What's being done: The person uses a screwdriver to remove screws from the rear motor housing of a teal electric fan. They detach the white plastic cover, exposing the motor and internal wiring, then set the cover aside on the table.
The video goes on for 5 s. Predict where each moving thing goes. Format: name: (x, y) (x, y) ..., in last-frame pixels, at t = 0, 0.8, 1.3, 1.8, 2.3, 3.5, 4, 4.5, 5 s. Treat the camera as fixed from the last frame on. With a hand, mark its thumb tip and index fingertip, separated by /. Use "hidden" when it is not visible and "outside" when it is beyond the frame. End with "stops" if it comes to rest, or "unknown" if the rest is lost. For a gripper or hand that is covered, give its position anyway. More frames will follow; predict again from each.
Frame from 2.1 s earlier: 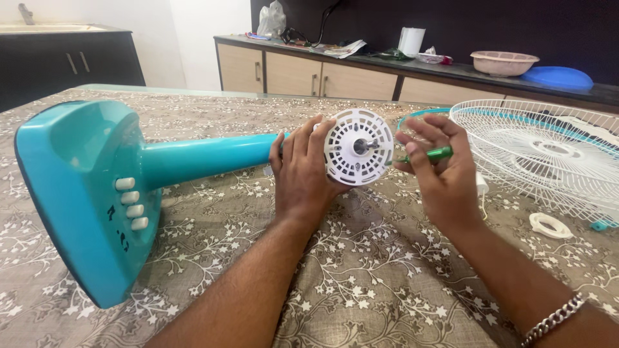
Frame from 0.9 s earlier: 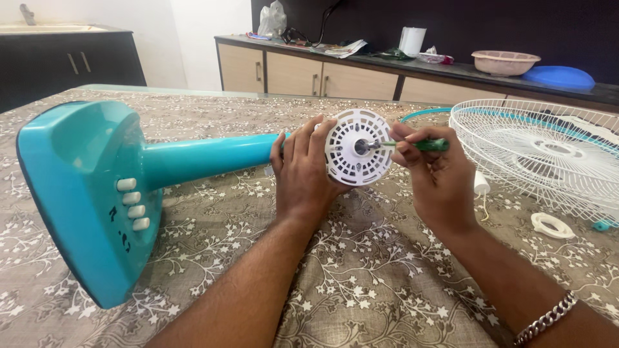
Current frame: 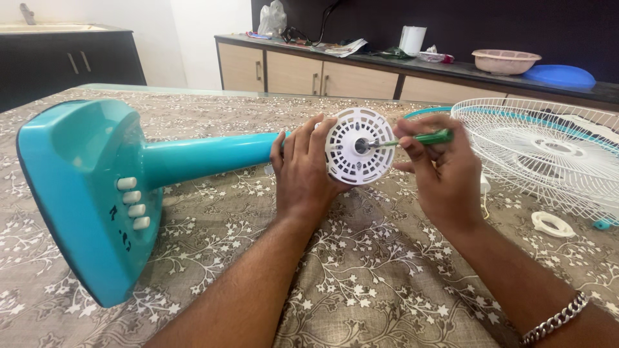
green-handled screwdriver: (418, 140) (407, 142) (406, 137) (406, 140) (407, 144) (412, 141) (400, 152) (424, 139) (422, 143)
right hand: (409, 140)/(416, 121) (394, 148)/(399, 133) (404, 144)/(407, 119) (411, 149)/(408, 128) (403, 145)/(403, 127) (406, 142)/(424, 105) (401, 152)/(405, 128) (426, 136)/(447, 124) (424, 134)/(445, 131)

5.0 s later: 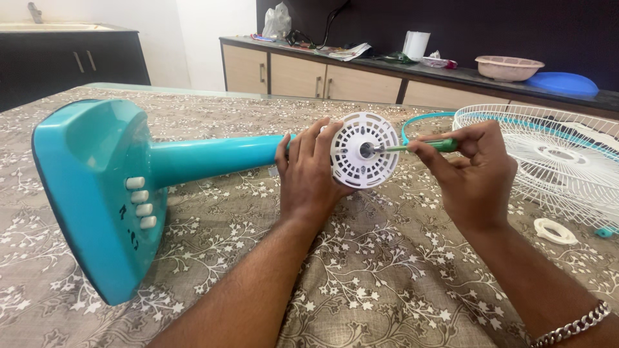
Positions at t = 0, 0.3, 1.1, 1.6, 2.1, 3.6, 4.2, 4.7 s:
green-handled screwdriver: (426, 147) (428, 147) (419, 147) (410, 146) (412, 142) (394, 161) (483, 142) (444, 182)
right hand: (428, 138)/(449, 136) (431, 138)/(452, 139) (408, 150)/(426, 139) (405, 149)/(407, 127) (413, 148)/(422, 125) (392, 161)/(390, 154) (461, 133)/(464, 134) (431, 193)/(437, 196)

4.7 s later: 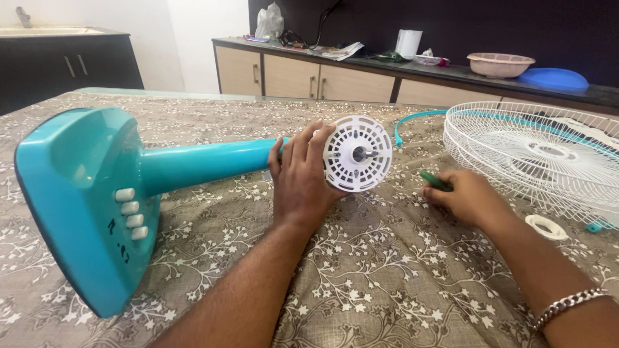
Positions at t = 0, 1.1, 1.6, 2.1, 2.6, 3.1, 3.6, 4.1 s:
green-handled screwdriver: (436, 182) (448, 146) (412, 163) (404, 165) (402, 162) (393, 160) (395, 160) (387, 161)
right hand: (423, 193)/(430, 195) (433, 146)/(420, 145) (392, 168)/(399, 158) (386, 172)/(397, 153) (387, 169)/(409, 149) (377, 173)/(392, 137) (382, 168)/(394, 130) (382, 175)/(382, 145)

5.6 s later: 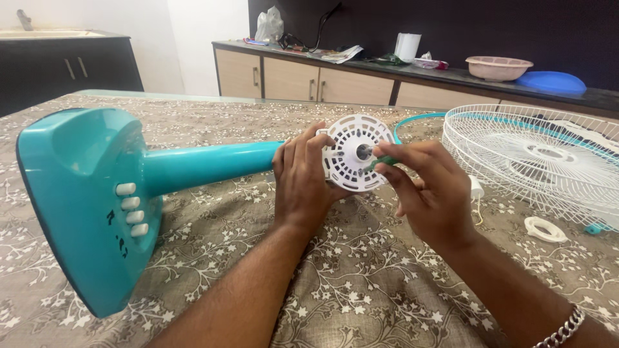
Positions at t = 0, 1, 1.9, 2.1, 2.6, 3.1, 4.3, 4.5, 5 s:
right hand: (379, 172)/(380, 150) (380, 173)/(381, 146) (383, 171)/(383, 144) (393, 169)/(388, 144) (384, 171)/(380, 150) (392, 173)/(385, 151) (382, 175)/(378, 156) (370, 189)/(370, 170) (375, 180)/(373, 155)

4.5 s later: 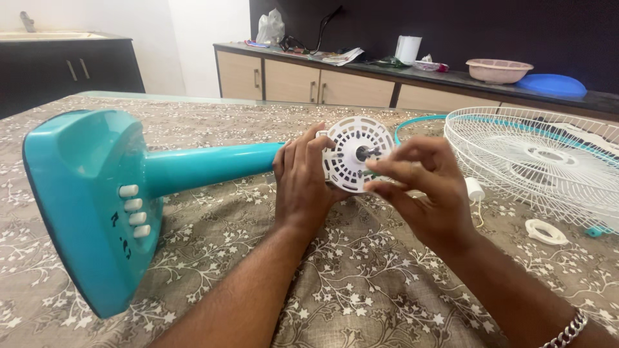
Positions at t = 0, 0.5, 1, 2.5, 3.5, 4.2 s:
green-handled screwdriver: (381, 176) (382, 172) (382, 170) (387, 170) (385, 176) (392, 167)
right hand: (372, 191)/(372, 172) (378, 182)/(376, 158) (382, 178)/(383, 165) (381, 180)/(382, 159) (375, 186)/(374, 164) (388, 178)/(392, 149)

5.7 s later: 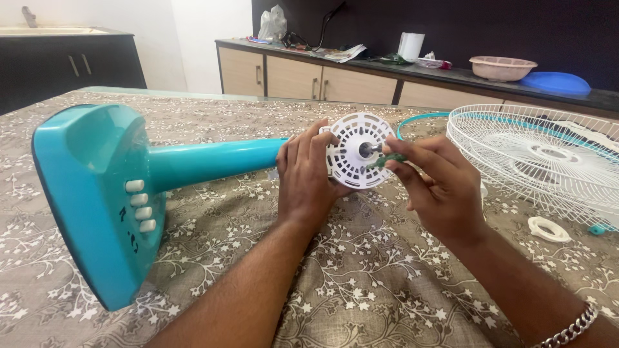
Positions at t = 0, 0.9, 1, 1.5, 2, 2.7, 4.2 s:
right hand: (389, 169)/(386, 143) (382, 174)/(380, 153) (382, 173)/(385, 138) (392, 166)/(395, 133) (383, 172)/(382, 148) (386, 167)/(384, 142) (382, 168)/(382, 149)

